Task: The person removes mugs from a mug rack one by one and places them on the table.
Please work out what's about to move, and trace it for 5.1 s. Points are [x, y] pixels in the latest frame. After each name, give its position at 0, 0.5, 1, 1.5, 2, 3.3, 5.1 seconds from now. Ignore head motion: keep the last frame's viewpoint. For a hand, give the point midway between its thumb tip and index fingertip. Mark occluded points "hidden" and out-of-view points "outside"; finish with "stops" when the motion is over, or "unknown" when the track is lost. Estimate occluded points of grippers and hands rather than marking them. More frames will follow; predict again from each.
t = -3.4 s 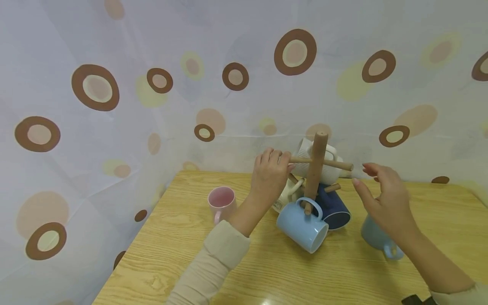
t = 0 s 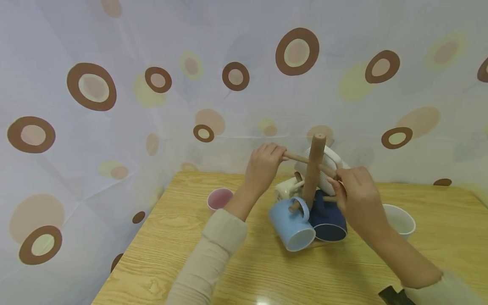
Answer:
large white mug: [325, 169] [333, 166] [335, 165] [337, 169] [337, 169] [336, 174] [365, 173]
right hand: [335, 178] [326, 178] [321, 177] [325, 177] [352, 163] [339, 170] [371, 175]

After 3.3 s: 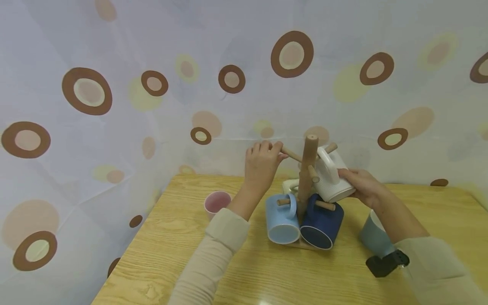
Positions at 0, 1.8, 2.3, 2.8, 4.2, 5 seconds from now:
large white mug: [332, 175] [360, 174] [363, 188] [360, 198] [358, 217] [339, 231]
left hand: [288, 152] [290, 151] [289, 162] [310, 190] [361, 224] [334, 244]
right hand: [336, 172] [367, 176] [369, 189] [366, 200] [359, 219] [366, 191]

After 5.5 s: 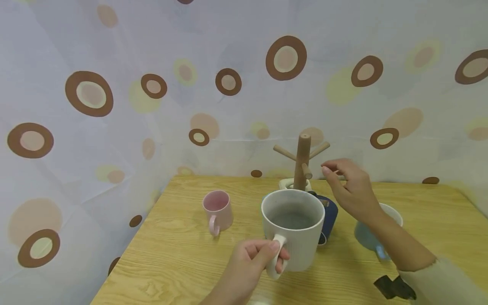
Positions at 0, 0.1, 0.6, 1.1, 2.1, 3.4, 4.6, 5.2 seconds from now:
large white mug: [293, 230] [284, 230] [242, 222] [213, 210] [175, 197] [184, 209] stops
left hand: [288, 249] [280, 251] [239, 245] [211, 230] [178, 212] [184, 220] [180, 214] [211, 200]
right hand: [325, 169] [317, 170] [309, 175] stops

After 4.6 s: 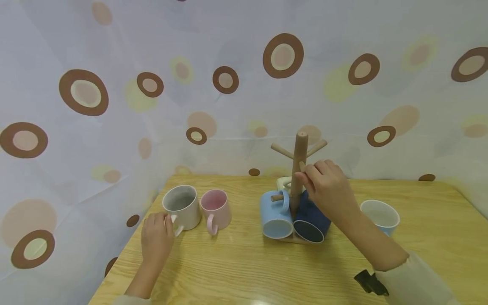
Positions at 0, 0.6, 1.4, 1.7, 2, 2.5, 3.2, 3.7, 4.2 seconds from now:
left hand: [178, 214] [209, 199] [268, 195] [275, 194] [279, 195] stops
right hand: [306, 175] [306, 176] [329, 192] [336, 201] [341, 210] [329, 210] [320, 210] [322, 212] [328, 214]

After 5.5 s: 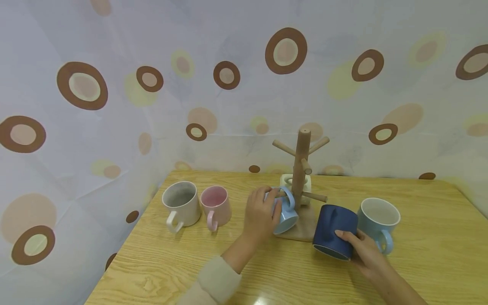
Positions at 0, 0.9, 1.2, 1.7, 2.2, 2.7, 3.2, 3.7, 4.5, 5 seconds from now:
navy blue mug: [335, 232] [325, 239] [323, 239] [316, 246] [306, 250] [288, 245] [268, 246] [242, 245] [203, 244] [192, 244]
left hand: [284, 194] [316, 229] [318, 231] [316, 243] [304, 258] [287, 256] [266, 260] [240, 262] [203, 259] [194, 258]
right hand: [343, 226] [331, 230] [330, 230] [324, 237] [318, 237] [330, 206] [322, 196] stops

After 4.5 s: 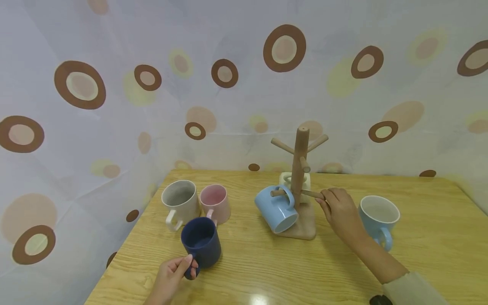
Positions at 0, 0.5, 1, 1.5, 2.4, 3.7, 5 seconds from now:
navy blue mug: [202, 242] [191, 243] [187, 242] stops
left hand: [202, 257] [194, 257] [190, 255] [189, 255] [206, 234] [259, 215] [269, 201]

